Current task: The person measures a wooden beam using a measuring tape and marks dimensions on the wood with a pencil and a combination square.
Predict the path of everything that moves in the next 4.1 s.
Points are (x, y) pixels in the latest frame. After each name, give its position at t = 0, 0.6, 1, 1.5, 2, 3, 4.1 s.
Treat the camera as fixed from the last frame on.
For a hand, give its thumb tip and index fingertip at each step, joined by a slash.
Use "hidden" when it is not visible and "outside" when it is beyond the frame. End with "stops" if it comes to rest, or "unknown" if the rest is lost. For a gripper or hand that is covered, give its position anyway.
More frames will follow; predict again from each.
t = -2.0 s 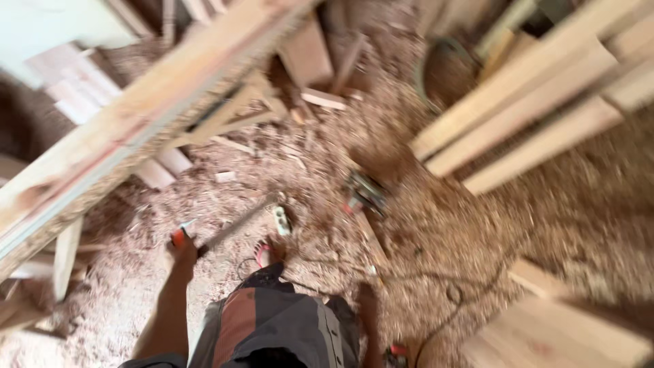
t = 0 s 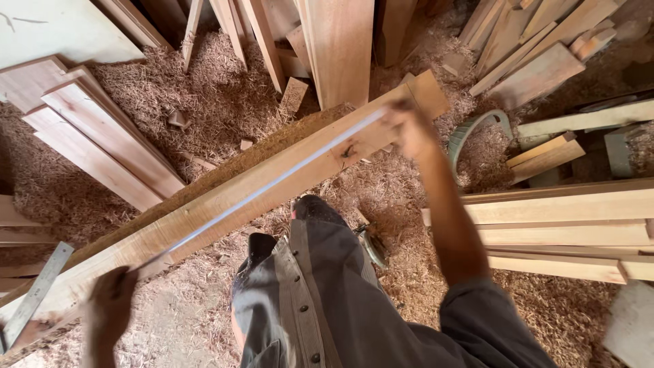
tape measure with white blade: (264, 189) (263, 171) (261, 170) (258, 184) (236, 192) (236, 194) (223, 203)
black marking pen: hidden (412, 67) (409, 65) hidden hidden hidden (349, 97)
left hand: (136, 271)/(131, 265) (109, 259)/(108, 257) (109, 257)/(104, 254) (73, 289)/(71, 289) (58, 288)/(48, 296) (55, 289)/(39, 298) (66, 288)/(35, 295)
right hand: (387, 116)/(393, 102) (405, 82)/(410, 88) (402, 80)/(405, 85) (401, 80)/(409, 87) (400, 84)/(409, 93) (421, 91)/(429, 99) (340, 94)/(346, 102)

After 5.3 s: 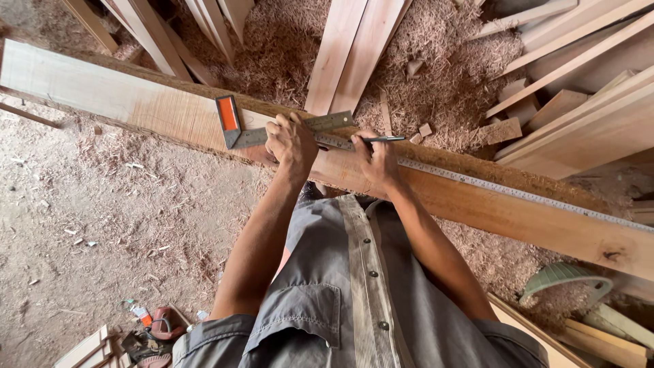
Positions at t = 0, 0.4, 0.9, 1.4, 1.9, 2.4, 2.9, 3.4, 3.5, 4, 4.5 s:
tape measure with white blade: (450, 175) (448, 176) (449, 174) (449, 176) (444, 172) (453, 178) (453, 178) (455, 178) (457, 177) (473, 185) (470, 186)
black marking pen: (382, 139) (382, 141) (389, 148) (361, 120) (334, 121) (362, 129) (359, 130) (360, 130) (372, 129) (420, 189) (422, 188)
steel square with orange handle: (255, 136) (255, 136) (255, 136) (263, 137) (238, 133) stops
right hand: (355, 138)/(353, 138) (357, 141)/(355, 140) (377, 133)/(372, 126) (340, 112)/(347, 115) (323, 101)/(325, 93) (333, 130)/(335, 131) (333, 130)/(333, 130) (336, 127)/(336, 127) (348, 121)/(343, 121) (412, 167)/(418, 162) (409, 170)/(416, 167)

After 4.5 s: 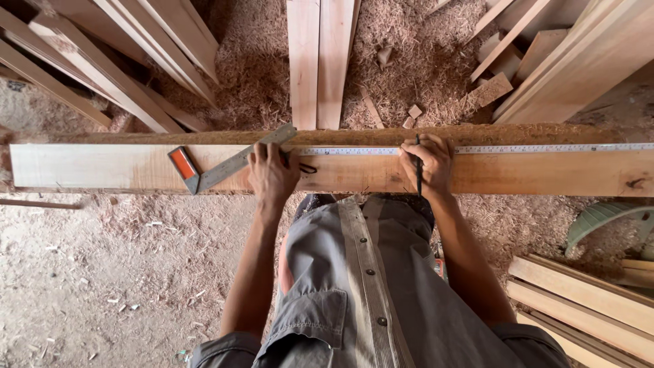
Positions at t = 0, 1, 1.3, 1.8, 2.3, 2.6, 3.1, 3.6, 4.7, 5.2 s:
tape measure with white blade: (465, 149) (461, 146) (461, 143) (465, 138) (454, 132) (458, 137) (456, 145) (453, 144) stops
black marking pen: (418, 166) (420, 160) (421, 157) (425, 150) (396, 119) (392, 114) (391, 121) (385, 123) (391, 129) (393, 128)
left hand: (292, 152)/(275, 148) (284, 147)/(270, 146) (286, 145)/(272, 144) (290, 139)/(275, 138) (281, 140)/(269, 137) (283, 139)/(272, 137) (285, 143)/(272, 139) (285, 143)/(271, 138) (280, 146)/(266, 141) (278, 146)/(266, 141)
right hand: (401, 152)/(406, 147) (401, 146)/(406, 142) (402, 143)/(407, 141) (404, 139)/(409, 137) (373, 116)/(369, 117) (364, 119)/(363, 126) (364, 127)/(364, 130) (360, 130)/(361, 133) (365, 136)/(367, 138) (366, 135)/(366, 137)

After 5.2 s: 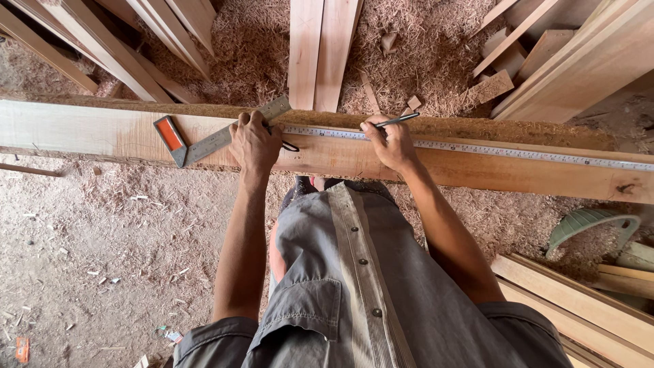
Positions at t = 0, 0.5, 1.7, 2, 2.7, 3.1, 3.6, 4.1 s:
black marking pen: (393, 121) (392, 119) (392, 120) (399, 114) (393, 115) (399, 113) (404, 112) (407, 111)
right hand: (366, 125)/(365, 128) (364, 126)/(365, 129) (365, 124)/(364, 130) (370, 117)/(367, 122) (367, 119)/(366, 126) (373, 114)/(370, 118) (379, 108)/(374, 110) (381, 111)/(377, 112)

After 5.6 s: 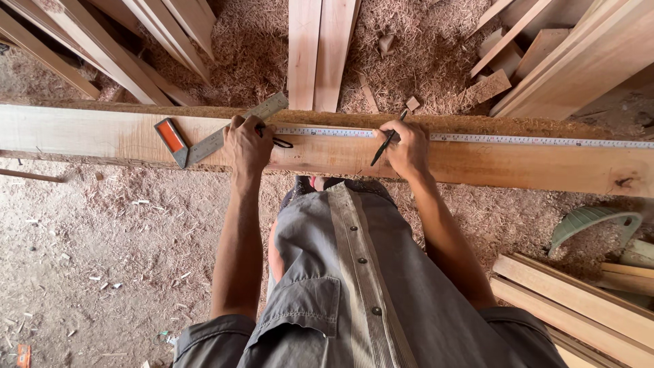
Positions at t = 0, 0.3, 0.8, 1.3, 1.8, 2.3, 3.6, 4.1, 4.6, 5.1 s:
tape measure with white blade: (450, 137) (451, 138) (451, 139) (443, 140) (444, 143) (446, 141) (447, 145) (453, 149) (438, 142) (431, 142)
black marking pen: (383, 147) (384, 145) (394, 142) (336, 116) (331, 116) (332, 115) (385, 122) (394, 144) (334, 139) (333, 148)
left hand: (268, 128)/(260, 127) (270, 127)/(261, 126) (277, 129)/(268, 126) (272, 130)/(270, 125) (280, 132)/(274, 128) (283, 132)/(275, 128) (264, 134)/(264, 131) (271, 139)/(264, 138) (272, 134)/(265, 132) (264, 135)/(260, 135)
right hand: (376, 130)/(382, 131) (379, 128)/(384, 130) (385, 131)/(392, 128) (310, 120)/(310, 121) (305, 122)/(305, 123) (306, 121)/(306, 121) (375, 116)/(365, 120) (402, 147)/(404, 134) (340, 143)/(342, 134) (335, 146)/(339, 138)

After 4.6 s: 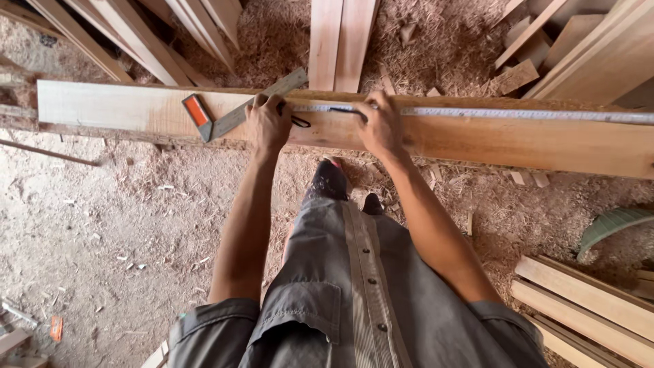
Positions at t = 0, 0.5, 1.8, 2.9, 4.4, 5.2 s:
tape measure with white blade: (450, 111) (442, 111) (432, 113) (433, 112) stops
black marking pen: (347, 110) (347, 119) (342, 118) stops

